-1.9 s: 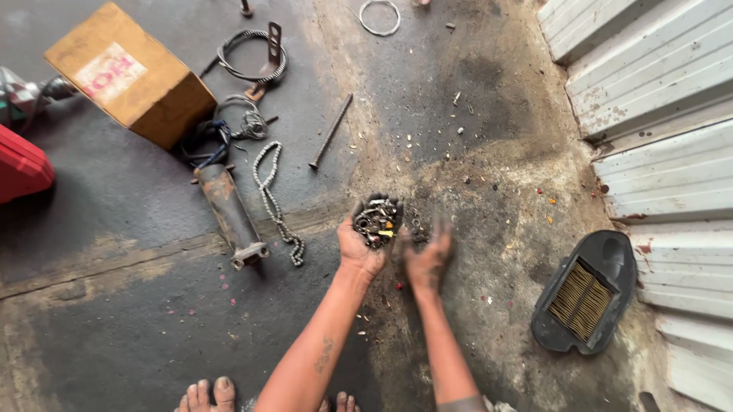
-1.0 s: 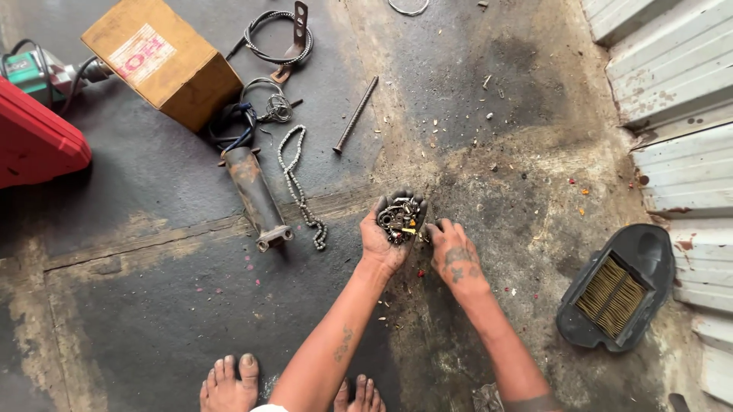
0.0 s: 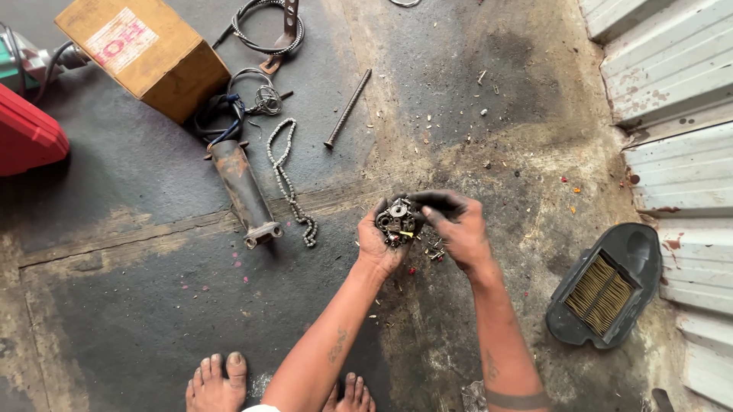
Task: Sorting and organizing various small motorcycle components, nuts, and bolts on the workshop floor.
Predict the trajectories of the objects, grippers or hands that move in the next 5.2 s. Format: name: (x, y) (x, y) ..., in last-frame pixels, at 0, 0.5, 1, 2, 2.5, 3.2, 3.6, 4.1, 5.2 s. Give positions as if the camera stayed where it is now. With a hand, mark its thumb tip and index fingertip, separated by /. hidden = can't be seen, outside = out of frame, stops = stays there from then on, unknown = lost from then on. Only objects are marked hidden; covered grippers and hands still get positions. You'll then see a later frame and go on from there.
handful of small nuts, bolts and washers: (396, 221) (392, 216) (389, 219) (393, 222) (361, 213) (372, 222) (373, 231) (395, 250) (72, 292)
left hand: (381, 200)/(399, 193) (375, 195)/(392, 192) (371, 197)/(388, 192) (378, 201)/(396, 196) (343, 192)/(360, 186) (352, 202)/(370, 197) (357, 208)/(373, 204) (379, 227)/(398, 223) outside
right hand: (427, 210)/(417, 197) (412, 285)/(420, 245) (419, 285)/(415, 270) (439, 214)/(443, 199) (419, 273)/(426, 263) (421, 284)/(421, 274) (417, 285)/(424, 269) (466, 258)/(456, 261) (91, 231)/(50, 236)

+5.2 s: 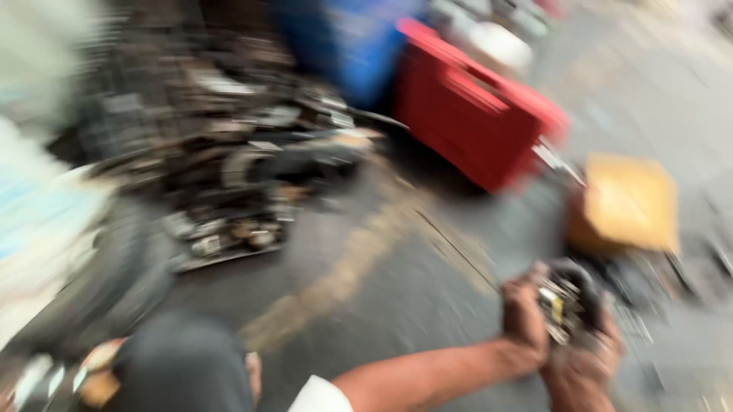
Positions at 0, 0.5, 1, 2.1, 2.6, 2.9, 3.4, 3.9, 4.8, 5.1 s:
handful of small nuts, bolts and washers: (561, 304) (364, 155) hidden hidden hidden hidden hidden hidden hidden hidden
small coil of steel cable: (592, 268) (592, 268) (592, 268) (592, 268) (592, 268) (592, 268) (632, 289) (689, 320) (682, 400) (685, 348)
small tangled wire coil: (594, 284) (594, 284) (594, 284) (594, 284) (594, 284) (594, 284) (637, 299) (698, 320) (731, 345) (717, 326)
left hand: (535, 262)/(555, 269) (339, 140)/(354, 134) (225, 35)/(244, 51) (559, 122)/(509, 119) outside/(725, 275) outside (656, 326)/(663, 320) outside outside outside
right hand: (607, 297)/(579, 273) (392, 142)/(373, 139) (277, 3)/(255, 18) (611, 150)/(559, 115) outside outside (731, 401)/(729, 399) (633, 368)/(645, 367) outside (722, 379)/(702, 375)

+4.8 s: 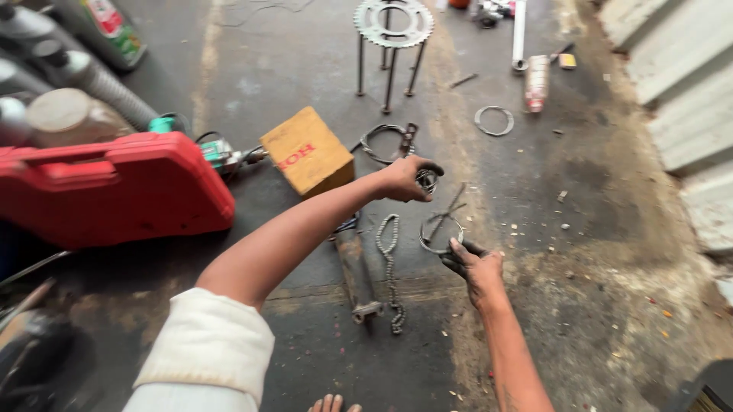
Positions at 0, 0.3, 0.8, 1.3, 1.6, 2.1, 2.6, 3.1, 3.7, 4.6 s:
rusty flanged metal tube: (357, 275) (357, 275) (357, 275) (356, 283) (381, 277) (288, 261) (139, 333) outside outside hidden
small coil of steel cable: (441, 233) (413, 204) (399, 205) stops
small tangled wire coil: (426, 180) (414, 171) (410, 249) (408, 263) stops
left hand: (430, 201)/(441, 175) (424, 186)/(412, 158) (377, 258)/(397, 214) (349, 288)/(373, 284) (363, 294)/(407, 271) (302, 266)/(324, 257) outside outside outside (281, 392)/(278, 359)
right hand: (452, 241)/(450, 241) (432, 212)/(429, 214) (413, 241)/(412, 238) (438, 328)/(441, 294) (406, 281)/(391, 277) (317, 213)/(295, 206) (136, 281)/(136, 282) outside unknown

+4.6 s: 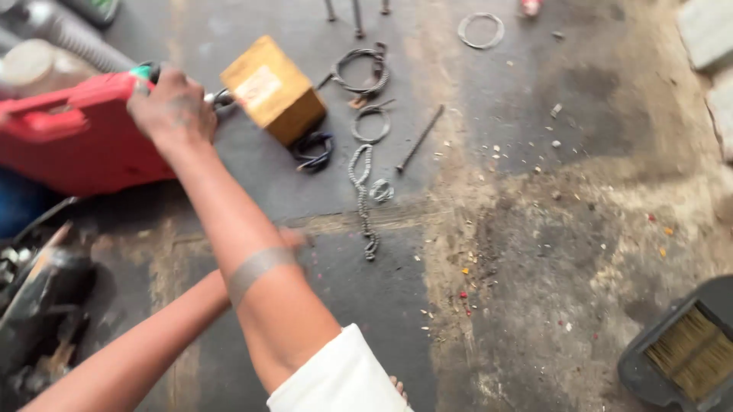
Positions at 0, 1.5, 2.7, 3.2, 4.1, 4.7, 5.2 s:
thin metal chain loop: (364, 203) (361, 167) (406, 101) (404, 93) (176, 245) hidden hidden
long steel bolt: (420, 138) (423, 127) (401, 108) (398, 102) (195, 253) hidden hidden
rusty slotted metal bracket: (374, 71) (374, 71) (385, 63) (367, 71) (217, 233) hidden hidden
left hand: (310, 257)/(308, 235) (367, 189)/(390, 166) (380, 102)/(367, 93) (373, 47)/(375, 57) (176, 170)/(184, 182) (16, 374)/(14, 365) outside/(37, 402)
right hand: (137, 87)/(160, 82) (440, 163)/(419, 142) (427, 93)/(420, 94) (431, 78)/(416, 87) (225, 200)/(222, 208) (28, 327)/(27, 341) outside

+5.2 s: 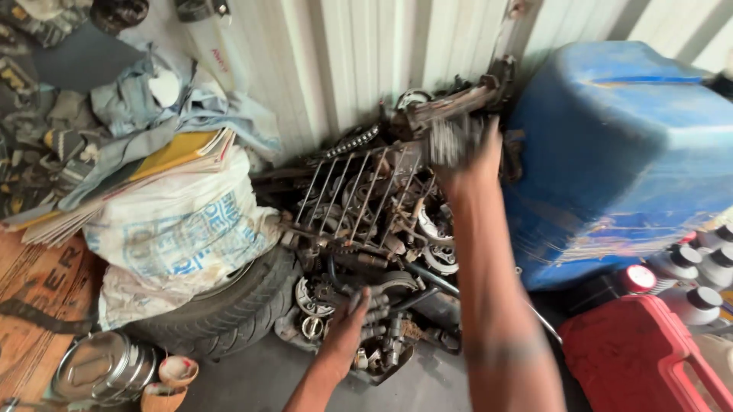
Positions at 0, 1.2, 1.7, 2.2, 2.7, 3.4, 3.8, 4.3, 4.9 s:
left hand: (368, 289)/(376, 290) outside outside outside outside outside outside outside outside
right hand: (491, 131)/(465, 129) outside outside outside outside outside outside outside outside

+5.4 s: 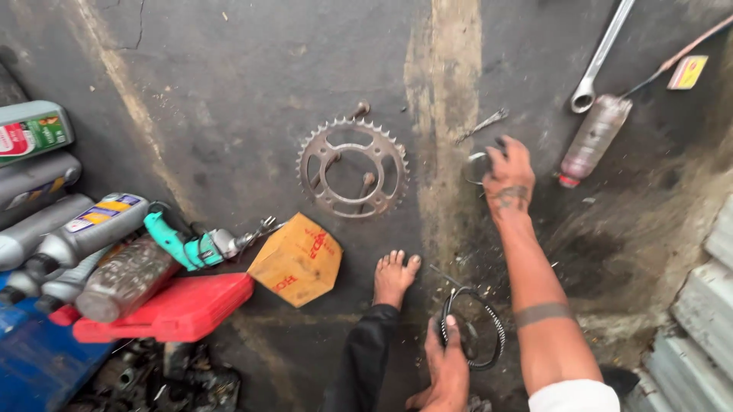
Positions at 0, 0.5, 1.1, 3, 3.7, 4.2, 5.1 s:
large coil of ribbed cable: (472, 327) (444, 308) (460, 372) hidden hidden hidden hidden
black air filter with yellow pleats: (556, 371) (556, 371) (556, 371) hidden outside outside outside
short frayed wire piece: (482, 125) (495, 154) hidden hidden hidden hidden hidden
left hand: (416, 258)/(399, 250) (424, 268)/(409, 258) (511, 394)/(491, 380) outside outside outside outside
right hand: (496, 166)/(492, 148) (496, 178)/(507, 167) (498, 399)/(505, 388) unknown

